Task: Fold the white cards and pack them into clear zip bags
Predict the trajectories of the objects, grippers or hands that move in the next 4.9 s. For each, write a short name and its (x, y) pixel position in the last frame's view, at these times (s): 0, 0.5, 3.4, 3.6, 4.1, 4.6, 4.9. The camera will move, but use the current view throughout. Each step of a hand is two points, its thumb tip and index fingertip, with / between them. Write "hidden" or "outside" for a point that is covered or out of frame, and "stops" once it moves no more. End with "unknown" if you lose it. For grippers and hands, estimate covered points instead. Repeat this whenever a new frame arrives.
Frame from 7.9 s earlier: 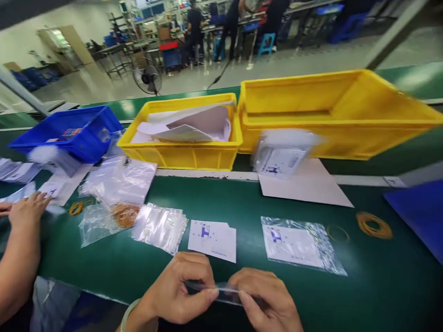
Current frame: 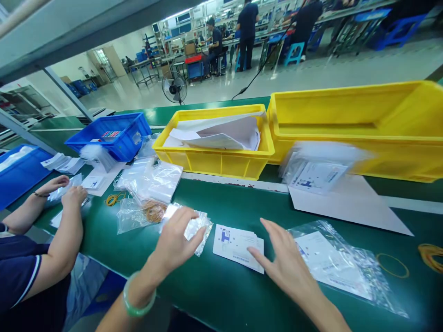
white printed card: (237, 246) (241, 239) (241, 239) (242, 244) (252, 256) (248, 267) (246, 259)
clear zip bag: hidden (196, 230) (234, 251) (205, 227) (215, 231) (224, 227) (226, 247)
left hand: (203, 230)/(203, 223) (194, 247)/(195, 251) (220, 255)/(222, 260) (198, 231)/(198, 241) (209, 236)/(212, 247) (223, 249)/(224, 261) (223, 241)/(219, 253)

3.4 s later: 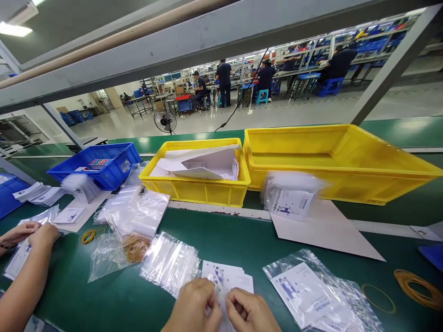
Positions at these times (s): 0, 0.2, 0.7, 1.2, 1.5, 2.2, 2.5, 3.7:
white printed card: (225, 281) (224, 288) (232, 304) (226, 320) (222, 309) outside outside (312, 288)
clear zip bag: (220, 297) (188, 267) (198, 273) (207, 266) (207, 293) outside (235, 331) (314, 289)
left hand: (207, 303)/(208, 310) (182, 273)/(180, 286) (193, 278)/(195, 293) (207, 295)/(208, 312) (205, 286)/(201, 302) (224, 304)/(215, 287) (227, 311)/(219, 325) (244, 331)/(245, 273)
right hand: (226, 300)/(230, 319) (235, 297)/(233, 307) (250, 326)/(241, 288) (237, 313)/(226, 289) (254, 323)/(244, 295) (248, 303)/(233, 304) (250, 313)/(236, 315) (417, 322)/(376, 299)

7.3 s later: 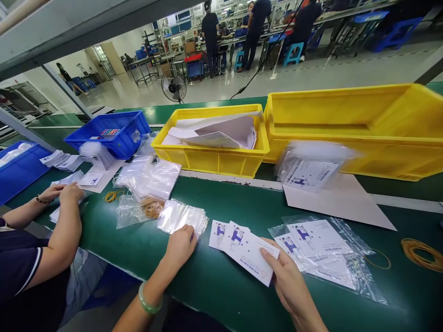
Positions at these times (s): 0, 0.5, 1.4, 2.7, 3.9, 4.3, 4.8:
white printed card: (249, 252) (230, 259) (234, 265) (264, 257) (241, 262) (235, 263) (237, 266)
clear zip bag: (195, 224) (229, 222) (229, 230) (221, 241) (242, 260) (236, 262) (238, 266)
left hand: (191, 235)/(193, 239) (218, 248)/(226, 249) (228, 252)/(224, 263) (213, 235)/(213, 246) (231, 255)/(232, 264) (230, 257)/(230, 268) (232, 262)/(232, 270)
right hand: (260, 244)/(255, 239) (228, 250)/(221, 251) (233, 254)/(231, 264) (283, 268)/(273, 255) (249, 263)/(239, 264) (249, 269)/(241, 272) (250, 269)/(241, 274)

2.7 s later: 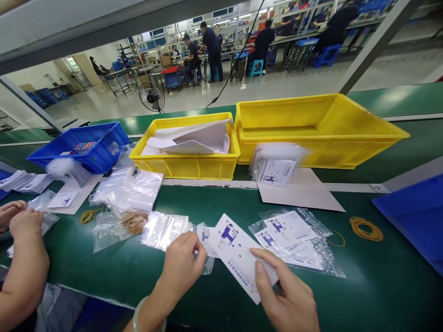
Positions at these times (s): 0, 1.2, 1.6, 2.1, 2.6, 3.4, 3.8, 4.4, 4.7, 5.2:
white printed card: (242, 256) (222, 265) (216, 268) (219, 271) (219, 271) (225, 278) (226, 281) (278, 233) stops
clear zip bag: (203, 247) (221, 264) (216, 267) (219, 270) (220, 271) (226, 278) (227, 281) (282, 233) stops
white printed card: hidden (217, 240) (217, 240) (217, 240) (217, 240) (217, 240) (217, 240) (217, 240) (232, 254) (228, 250)
left hand: (196, 243)/(197, 254) (212, 260)/(213, 269) (211, 263)/(212, 273) (214, 267)/(215, 275) (217, 272)/(217, 273) (217, 275)/(219, 286) (222, 276)/(224, 287) (225, 262)/(225, 225) (241, 285)/(237, 236) (175, 248)/(177, 254)
right hand: (258, 264)/(250, 253) (229, 265)/(219, 268) (230, 271)/(223, 275) (231, 271)/(223, 278) (229, 275)/(222, 275) (232, 279)/(226, 286) (230, 278)/(227, 288) (318, 250)/(325, 245) (243, 246)/(240, 237) (242, 248)/(238, 241)

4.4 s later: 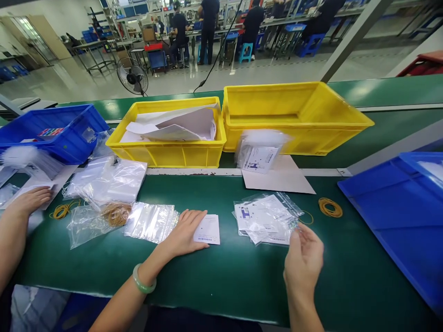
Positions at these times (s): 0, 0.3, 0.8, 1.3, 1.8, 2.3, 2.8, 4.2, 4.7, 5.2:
white printed card: (205, 229) (214, 239) (210, 236) (194, 255) (198, 240) (198, 240) (211, 232) (197, 252) (197, 263) (261, 215)
clear zip bag: hidden hidden (163, 226) (182, 219) (188, 219) (193, 234) (167, 234) (197, 251) (197, 262) (267, 215)
left hand: (208, 246)/(209, 212) (222, 266)/(220, 222) (159, 238)/(162, 243) (190, 244)/(190, 252) (194, 240)/(194, 245) (181, 247)/(182, 253) (162, 234)/(163, 244) (190, 248)/(191, 256) (197, 259)/(200, 271) (208, 248)/(210, 212)
right hand: (289, 229)/(296, 223) (224, 231)/(223, 222) (224, 233)/(220, 227) (190, 243)/(189, 250) (194, 239)/(195, 250) (197, 237)/(198, 246) (221, 233)/(215, 228) (206, 251)/(195, 252) (205, 260)/(200, 274) (296, 225)/(298, 221)

